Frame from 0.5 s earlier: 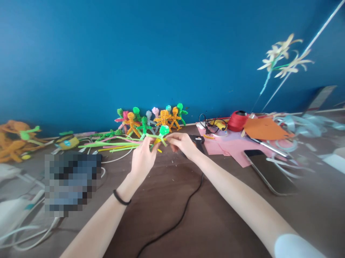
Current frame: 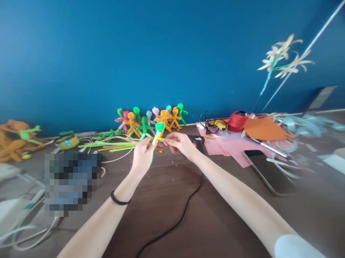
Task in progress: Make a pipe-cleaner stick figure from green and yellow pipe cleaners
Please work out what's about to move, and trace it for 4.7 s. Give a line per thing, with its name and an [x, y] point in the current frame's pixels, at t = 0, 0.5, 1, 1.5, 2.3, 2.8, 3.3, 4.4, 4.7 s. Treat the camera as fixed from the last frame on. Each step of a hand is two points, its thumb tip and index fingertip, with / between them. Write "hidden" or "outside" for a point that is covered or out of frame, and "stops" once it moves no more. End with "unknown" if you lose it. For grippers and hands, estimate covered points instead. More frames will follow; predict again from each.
right hand: [165, 141]/[166, 143] [164, 139]/[165, 136] [167, 137]/[167, 140] [168, 139]/[166, 141] [166, 139]/[168, 140] [165, 140]/[166, 141] [168, 140]/[169, 140] [167, 138]/[168, 141] [166, 138]/[165, 136]

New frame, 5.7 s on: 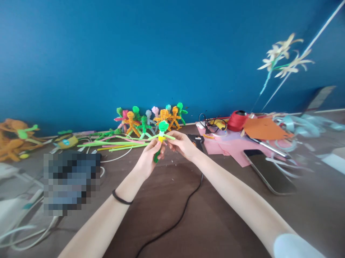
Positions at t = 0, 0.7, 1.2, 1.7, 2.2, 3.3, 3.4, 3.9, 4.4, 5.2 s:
right hand: [167, 139]/[166, 139] [168, 137]/[168, 140] [166, 139]/[166, 142] [164, 140]/[166, 143] [164, 139]/[161, 138] [162, 141]/[164, 141] [161, 142]/[163, 142] [164, 144]/[165, 141] [164, 147]/[165, 145] [165, 144]/[168, 143]

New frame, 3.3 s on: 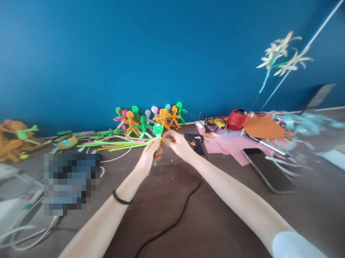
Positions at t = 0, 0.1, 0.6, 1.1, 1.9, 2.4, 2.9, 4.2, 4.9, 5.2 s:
right hand: [161, 140]/[163, 141] [161, 141]/[163, 141] [163, 143]/[164, 141] [164, 147]/[164, 144] [164, 143]/[167, 142] [167, 144]/[167, 144] [166, 145]/[167, 142] [163, 141]/[166, 142] stops

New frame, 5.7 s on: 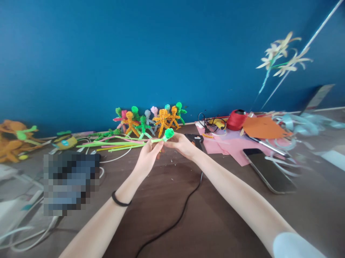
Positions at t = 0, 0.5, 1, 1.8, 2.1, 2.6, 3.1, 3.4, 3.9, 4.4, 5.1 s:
green and yellow pipe-cleaner figure: [163, 141] [161, 144] [159, 145] [159, 147] [157, 147] [142, 146] [133, 144] [127, 141] [127, 141] [132, 143] [141, 150]
light green pipe cleaner: hidden hidden hidden hidden hidden hidden [120, 151] [128, 143] [151, 155] [134, 160] [143, 155]
left hand: [163, 142]/[163, 145] [161, 141]/[161, 151] [162, 140]/[162, 148] [164, 144]/[164, 150] [161, 144]/[159, 150] [144, 141]/[146, 143] [134, 139]/[135, 141] [127, 137]/[128, 138] [127, 136]/[128, 137] [132, 139]/[132, 140] [147, 144]/[142, 144]
right hand: [163, 144]/[164, 141] [160, 147]/[163, 143] [160, 146]/[160, 144] [160, 147]/[162, 148] [159, 149]/[158, 149] [164, 147]/[160, 146] [150, 144]/[149, 146] [163, 133]/[163, 135] [185, 147]/[187, 150] [160, 141]/[158, 143] [163, 139]/[161, 141]

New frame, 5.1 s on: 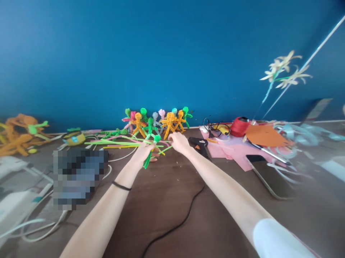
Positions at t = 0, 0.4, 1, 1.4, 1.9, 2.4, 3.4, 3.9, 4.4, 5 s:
green and yellow pipe-cleaner figure: [152, 148] [154, 147] [139, 141] [138, 141] [143, 141] [149, 141] [167, 153] stops
light green pipe cleaner: hidden hidden [168, 130] [190, 162] [161, 151] [173, 144] [182, 142] [181, 144] [180, 143] [179, 142]
left hand: [158, 144]/[153, 143] [160, 144]/[156, 143] [140, 136]/[139, 137] [137, 137]/[137, 137] [145, 136]/[144, 135] [151, 136]/[149, 136] [165, 146]/[169, 144] [174, 153]/[175, 151] [176, 153]/[177, 152] [174, 152]/[175, 149]
right hand: [171, 140]/[169, 141] [174, 137]/[171, 139] [188, 137]/[187, 138] [199, 163]/[202, 162] [163, 156]/[162, 153] [179, 146]/[173, 146] [185, 141]/[182, 142] [181, 143]/[185, 144] [179, 142]/[184, 143] [179, 140]/[183, 142]

